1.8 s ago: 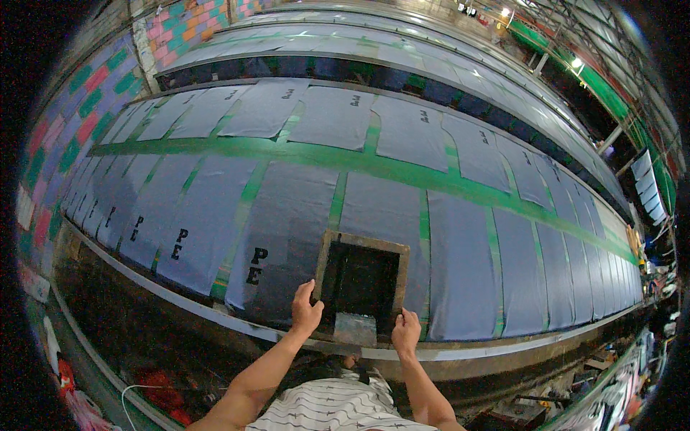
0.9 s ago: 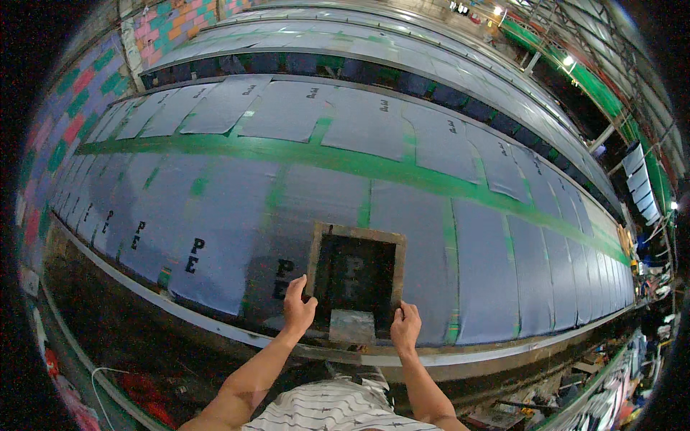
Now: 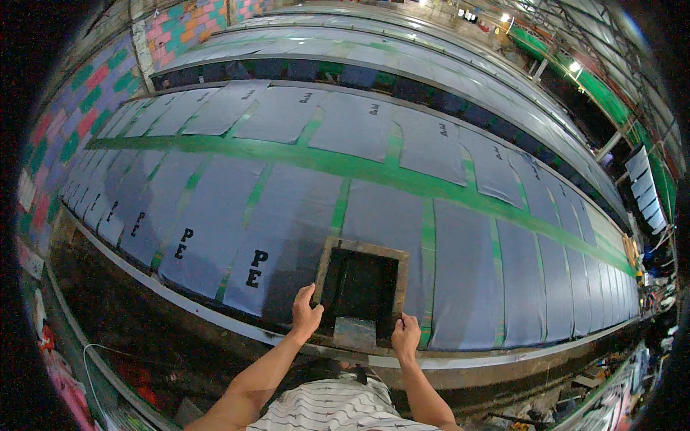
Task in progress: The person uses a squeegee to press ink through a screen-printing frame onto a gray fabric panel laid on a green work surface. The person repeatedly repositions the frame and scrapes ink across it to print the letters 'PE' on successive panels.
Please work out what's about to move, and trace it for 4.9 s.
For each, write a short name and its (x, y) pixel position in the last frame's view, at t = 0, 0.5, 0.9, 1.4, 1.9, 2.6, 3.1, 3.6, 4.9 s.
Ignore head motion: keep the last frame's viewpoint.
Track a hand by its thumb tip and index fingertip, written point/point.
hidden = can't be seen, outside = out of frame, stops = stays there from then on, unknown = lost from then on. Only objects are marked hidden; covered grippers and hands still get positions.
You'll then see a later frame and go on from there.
small gray squeegee: (355, 332) (356, 334) (356, 334) (356, 334) (355, 330) (356, 325) (367, 274) (367, 269) (354, 330)
right hand: (400, 320)/(402, 313) (399, 323)/(402, 316) (400, 322)/(401, 316) (398, 323)/(402, 315) (364, 349)/(361, 330) (366, 339)/(362, 322) (377, 287)/(372, 272) (378, 280)/(372, 267) (390, 318)/(401, 313)

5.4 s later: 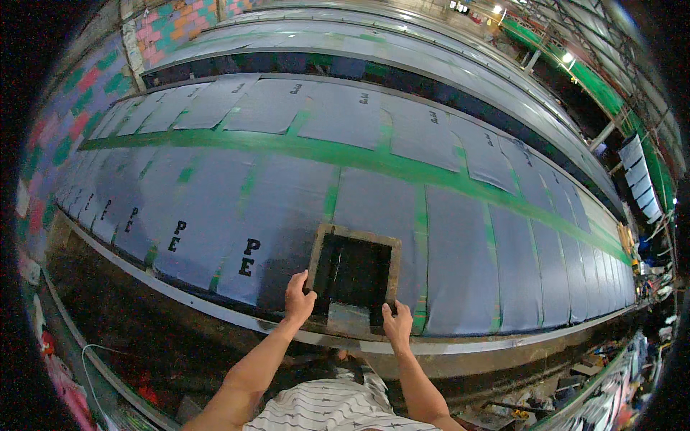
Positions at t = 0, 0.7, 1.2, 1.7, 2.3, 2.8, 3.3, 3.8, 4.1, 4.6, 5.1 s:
wooden screen-printing frame: (354, 280) (414, 281) (443, 290) stops
small gray squeegee: (348, 319) (407, 324) (439, 328) (438, 328) (440, 329) (439, 328) (441, 327) (441, 288) (444, 274) (443, 274) (441, 328)
left hand: (310, 292)/(306, 272) (371, 295)/(366, 275) (407, 307)/(402, 288) stops
right hand: (384, 306)/(395, 302) (442, 308)/(449, 301) (468, 313)/(472, 305) (469, 315)/(473, 308) (468, 315)/(472, 309) (457, 346)/(456, 329) (459, 339)/(458, 324) (457, 302)/(456, 287) (460, 285)/(457, 272) (459, 285)/(456, 274) (454, 342)/(453, 328)

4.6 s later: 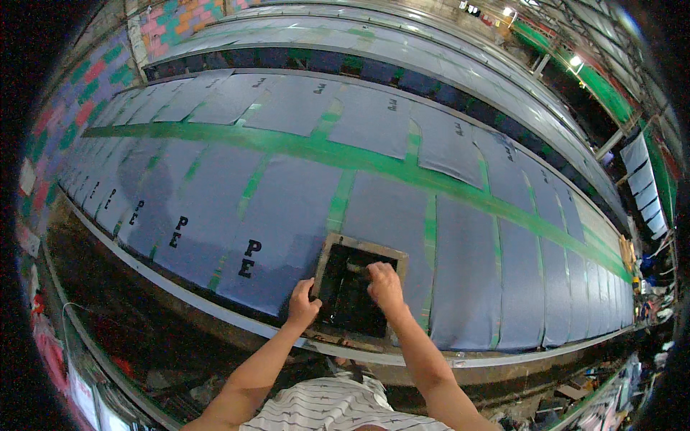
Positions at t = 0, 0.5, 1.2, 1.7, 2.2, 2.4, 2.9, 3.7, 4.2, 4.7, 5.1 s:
wooden screen-printing frame: (359, 290) (357, 289) (359, 290) (377, 290) (447, 301) (452, 304) (451, 306) (447, 306) stops
small gray squeegee: (364, 268) (351, 328) (351, 330) (367, 338) (435, 340) stops
left hand: (318, 300)/(312, 279) (315, 299)/(311, 278) (315, 299)/(310, 279) (330, 302)/(327, 280) (406, 314)/(403, 294) (414, 317)/(411, 297) (417, 321)/(413, 301) (413, 319)/(407, 300) stops
right hand: (375, 282)/(371, 269) (357, 346)/(354, 330) (390, 312)/(398, 312) (410, 317)/(420, 312) (472, 322)/(476, 317) (475, 325)/(478, 320) (472, 328)/(477, 321) (470, 328)/(474, 321) (470, 328)/(475, 322) (471, 328)/(478, 320) (457, 360)/(459, 343)

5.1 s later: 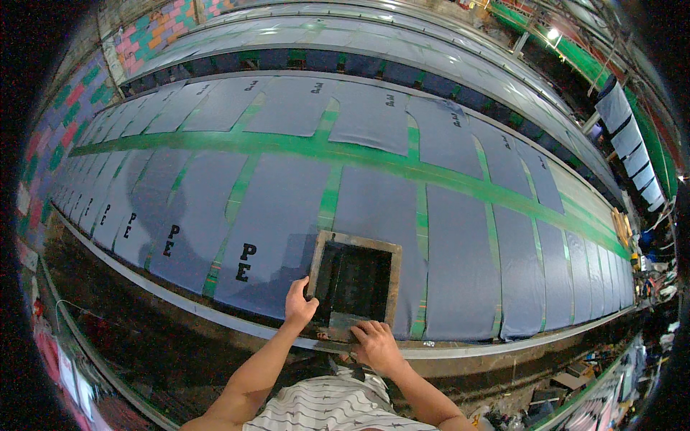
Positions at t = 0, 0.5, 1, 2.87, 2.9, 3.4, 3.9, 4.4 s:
wooden screen-printing frame: (354, 287) (354, 286) (355, 286) (353, 290) (352, 290) (354, 285) (359, 285) (419, 284)
small gray squeegee: (348, 326) (353, 323) (358, 308) (348, 327) (348, 327) (350, 326) (354, 330) (413, 326)
left hand: (313, 299)/(306, 277) (313, 298)/(305, 277) (313, 298)/(307, 278) (312, 301)/(306, 281) (312, 301)/(306, 281) (312, 298)/(306, 278) (314, 299)/(309, 278) (378, 301)/(372, 280)
right hand: (355, 347)/(355, 327) (363, 338)/(362, 320) (373, 321)/(363, 303) (350, 346)/(357, 326) (355, 339)/(364, 322) (392, 306)/(396, 306) (399, 312)/(403, 307) (455, 309)/(457, 303)

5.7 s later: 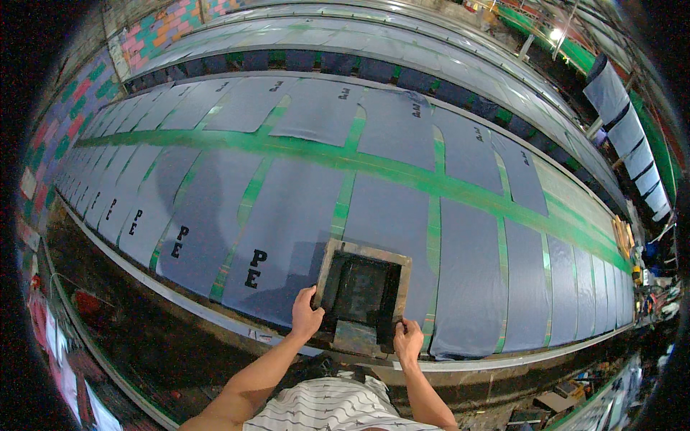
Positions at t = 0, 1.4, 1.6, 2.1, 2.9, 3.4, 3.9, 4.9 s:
wooden screen-printing frame: (362, 296) (363, 296) (363, 296) (363, 296) (366, 295) (362, 296) (364, 297) (458, 307)
small gray squeegee: (355, 337) (357, 331) (357, 326) (364, 311) (373, 269) (358, 334) (359, 337) (453, 345)
left hand: (319, 308)/(313, 287) (321, 309)/(315, 287) (320, 308)/(315, 286) (321, 309)/(316, 286) (323, 307)/(318, 286) (323, 306)/(317, 285) (322, 306)/(317, 285) (420, 322)/(417, 303)
right hand: (400, 323)/(404, 319) (364, 349)/(363, 334) (365, 343)/(364, 327) (372, 330)/(368, 311) (383, 283)/(379, 270) (363, 353)/(361, 335) (402, 317)/(411, 314) (485, 326)/(487, 320)

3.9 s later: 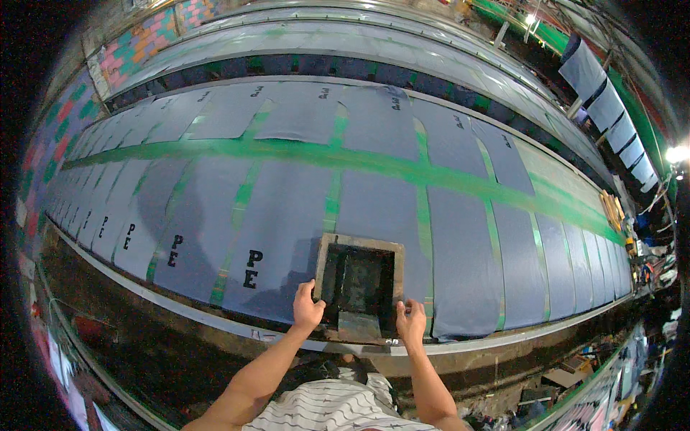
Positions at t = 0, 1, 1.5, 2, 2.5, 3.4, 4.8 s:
wooden screen-printing frame: (359, 288) (451, 289) stops
small gray squeegee: (358, 326) (450, 326) (448, 329) (447, 330) (447, 330) (451, 329) (455, 270)
left hand: (320, 300)/(312, 281) (415, 307)/(410, 288) (416, 309)/(411, 291) stops
right hand: (397, 304)/(406, 300) (479, 306)/(481, 300) (477, 312)/(480, 305) (476, 313)/(479, 305) (476, 312)/(479, 305) (471, 343)/(471, 327) (467, 275)/(466, 267)

